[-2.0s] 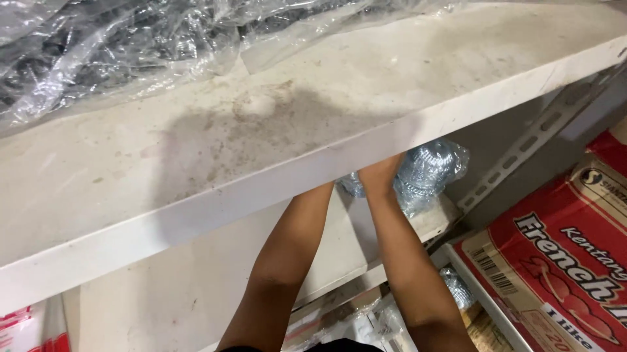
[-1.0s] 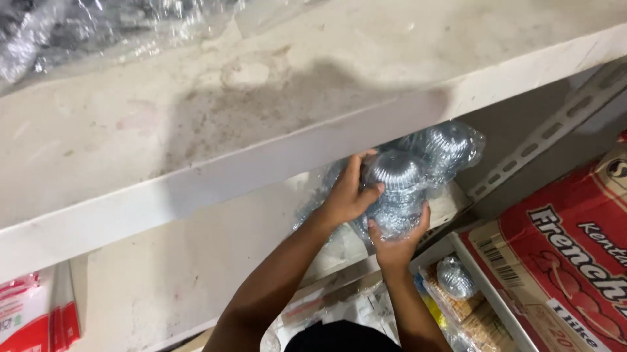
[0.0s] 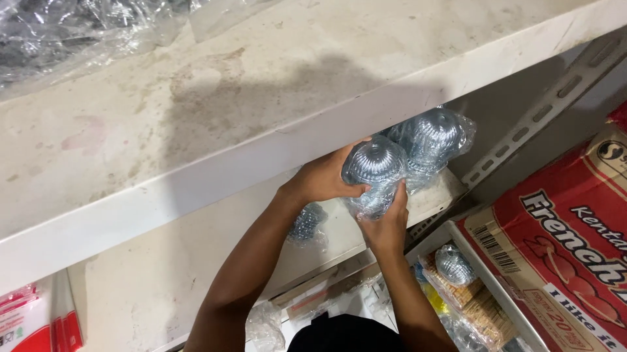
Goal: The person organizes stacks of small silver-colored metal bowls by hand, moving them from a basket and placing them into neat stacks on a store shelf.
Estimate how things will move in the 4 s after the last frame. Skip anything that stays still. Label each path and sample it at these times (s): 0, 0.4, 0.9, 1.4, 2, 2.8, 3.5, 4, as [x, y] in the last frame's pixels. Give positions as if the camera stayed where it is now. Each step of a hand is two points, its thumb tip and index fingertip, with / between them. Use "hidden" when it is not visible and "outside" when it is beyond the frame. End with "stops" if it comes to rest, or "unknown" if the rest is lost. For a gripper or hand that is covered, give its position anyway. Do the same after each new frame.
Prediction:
tall plastic-wrapped stack of silver bowls: [375, 176] [377, 175] [373, 173] [373, 172] [382, 180] [361, 185] stops
left hand: [367, 191]/[367, 136] [369, 186]/[371, 128] [370, 188]/[367, 126] [374, 188]/[375, 127] [383, 199]/[376, 135] [365, 202]/[355, 153] [311, 227]/[299, 185] [313, 199]/[306, 170]
right hand: [355, 213]/[405, 181] [358, 211]/[402, 178] [351, 210]/[396, 177] [354, 209]/[400, 175] [468, 114]/[470, 105] [449, 56]/[450, 49] [398, 65]/[396, 56] [394, 61]/[392, 55]

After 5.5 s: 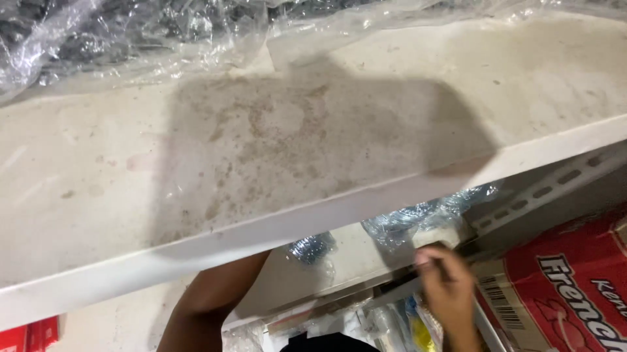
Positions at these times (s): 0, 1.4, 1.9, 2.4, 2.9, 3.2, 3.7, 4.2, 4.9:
short plastic-wrapped stack of silver bowls: [311, 247] [311, 247] [311, 247] [322, 225] [353, 202] [397, 166] hidden hidden hidden
right hand: [419, 255]/[417, 248] [402, 94]/[413, 73] [398, 208]/[399, 183] [324, 254]/[330, 226] [380, 214]/[369, 189] [391, 156]/[406, 128] [414, 98]/[413, 92] [427, 105]/[427, 101] [451, 96]/[451, 94]

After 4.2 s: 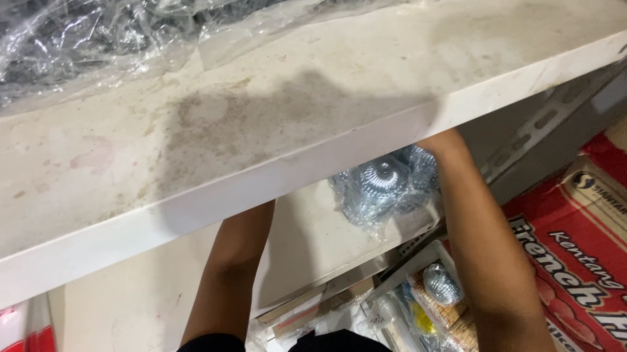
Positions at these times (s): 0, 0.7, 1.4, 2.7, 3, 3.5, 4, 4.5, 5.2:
left hand: [292, 121]/[266, 100] [312, 108]/[287, 84] [305, 129]/[282, 109] [358, 156]/[346, 124] [348, 148]/[338, 119] [305, 163]/[296, 139] [312, 154]/[302, 133] [375, 155]/[373, 123] [441, 144]/[439, 108]
right hand: [395, 106]/[395, 102] [417, 95]/[419, 93] [430, 106]/[433, 105] [405, 146]/[415, 106] [425, 89]/[437, 69] [416, 82]/[424, 77] [434, 84]/[435, 87] [391, 153]/[398, 125] [444, 123]/[458, 102]

